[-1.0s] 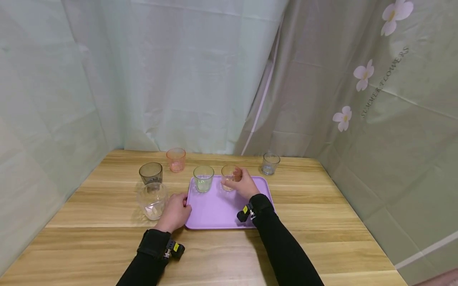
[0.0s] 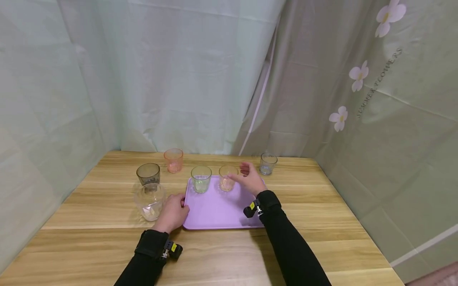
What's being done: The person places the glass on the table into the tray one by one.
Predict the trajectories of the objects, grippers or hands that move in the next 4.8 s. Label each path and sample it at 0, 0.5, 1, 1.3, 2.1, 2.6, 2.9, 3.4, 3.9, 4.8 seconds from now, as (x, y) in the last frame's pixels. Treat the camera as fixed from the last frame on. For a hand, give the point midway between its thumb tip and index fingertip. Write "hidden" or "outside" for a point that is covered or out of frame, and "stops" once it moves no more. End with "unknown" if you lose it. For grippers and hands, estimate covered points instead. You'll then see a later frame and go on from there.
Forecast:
right hand: (228, 169) (232, 168) (240, 165) (245, 165) (258, 167) (266, 167) (267, 165) (265, 161) (264, 161) (260, 161)

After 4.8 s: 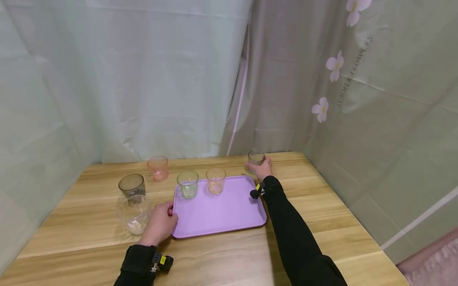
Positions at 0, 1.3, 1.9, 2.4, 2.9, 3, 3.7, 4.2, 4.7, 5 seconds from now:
blue-gray glass: (255, 162) (259, 159) (263, 157) (265, 158) (265, 158) (265, 158) (260, 156) (256, 158) (251, 162) (248, 167)
right hand: (248, 160) (251, 157) (256, 154) (256, 155) (258, 155) (257, 154) (252, 153) (249, 155) (242, 160) (238, 164)

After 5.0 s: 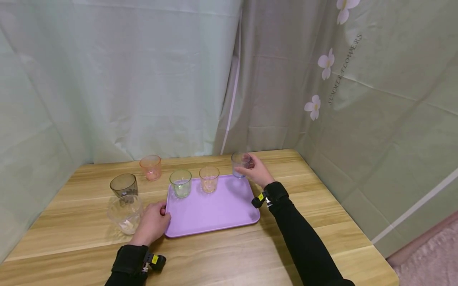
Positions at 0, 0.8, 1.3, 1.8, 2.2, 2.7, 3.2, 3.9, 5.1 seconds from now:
blue-gray glass: (240, 165) (236, 173) (235, 176) stops
left hand: (160, 209) (160, 209) (160, 209) (160, 209) (160, 209) (160, 210) (162, 210) (96, 191) (119, 211)
right hand: (231, 163) (228, 172) (226, 175) (228, 173) (240, 164) (246, 169) (247, 185) (244, 195) (244, 198)

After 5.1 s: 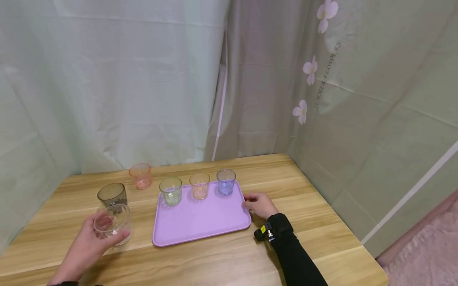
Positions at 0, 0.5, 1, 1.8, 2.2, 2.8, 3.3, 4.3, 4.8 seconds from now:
clear glass pitcher: (114, 224) (114, 224) (114, 223) (137, 205) (145, 202) (158, 200) (168, 202) (191, 204) (200, 202)
left hand: (107, 220) (108, 223) (108, 220) (131, 206) (142, 203) (153, 202) (164, 202) (186, 206) (194, 203)

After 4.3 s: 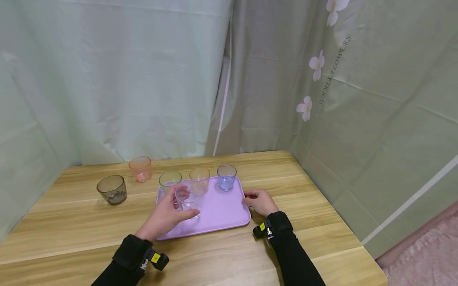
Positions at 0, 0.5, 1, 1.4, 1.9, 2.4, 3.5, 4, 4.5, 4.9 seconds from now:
clear glass pitcher: (190, 199) (199, 198) (204, 196) (210, 195) (220, 195) (228, 199) (233, 200) stops
left hand: (185, 201) (194, 199) (198, 197) (204, 196) (214, 198) (221, 199) (225, 201) (215, 198) (195, 188) (176, 179)

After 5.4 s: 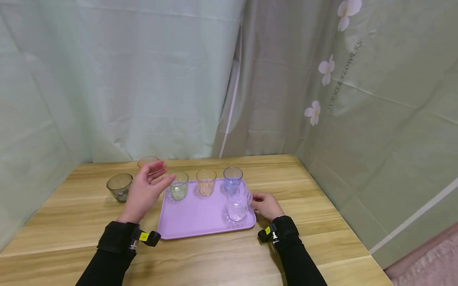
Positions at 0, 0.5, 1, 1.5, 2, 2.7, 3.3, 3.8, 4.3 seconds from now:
left hand: (160, 169) (145, 169) (129, 167) (119, 166) (107, 167) (110, 181) unknown

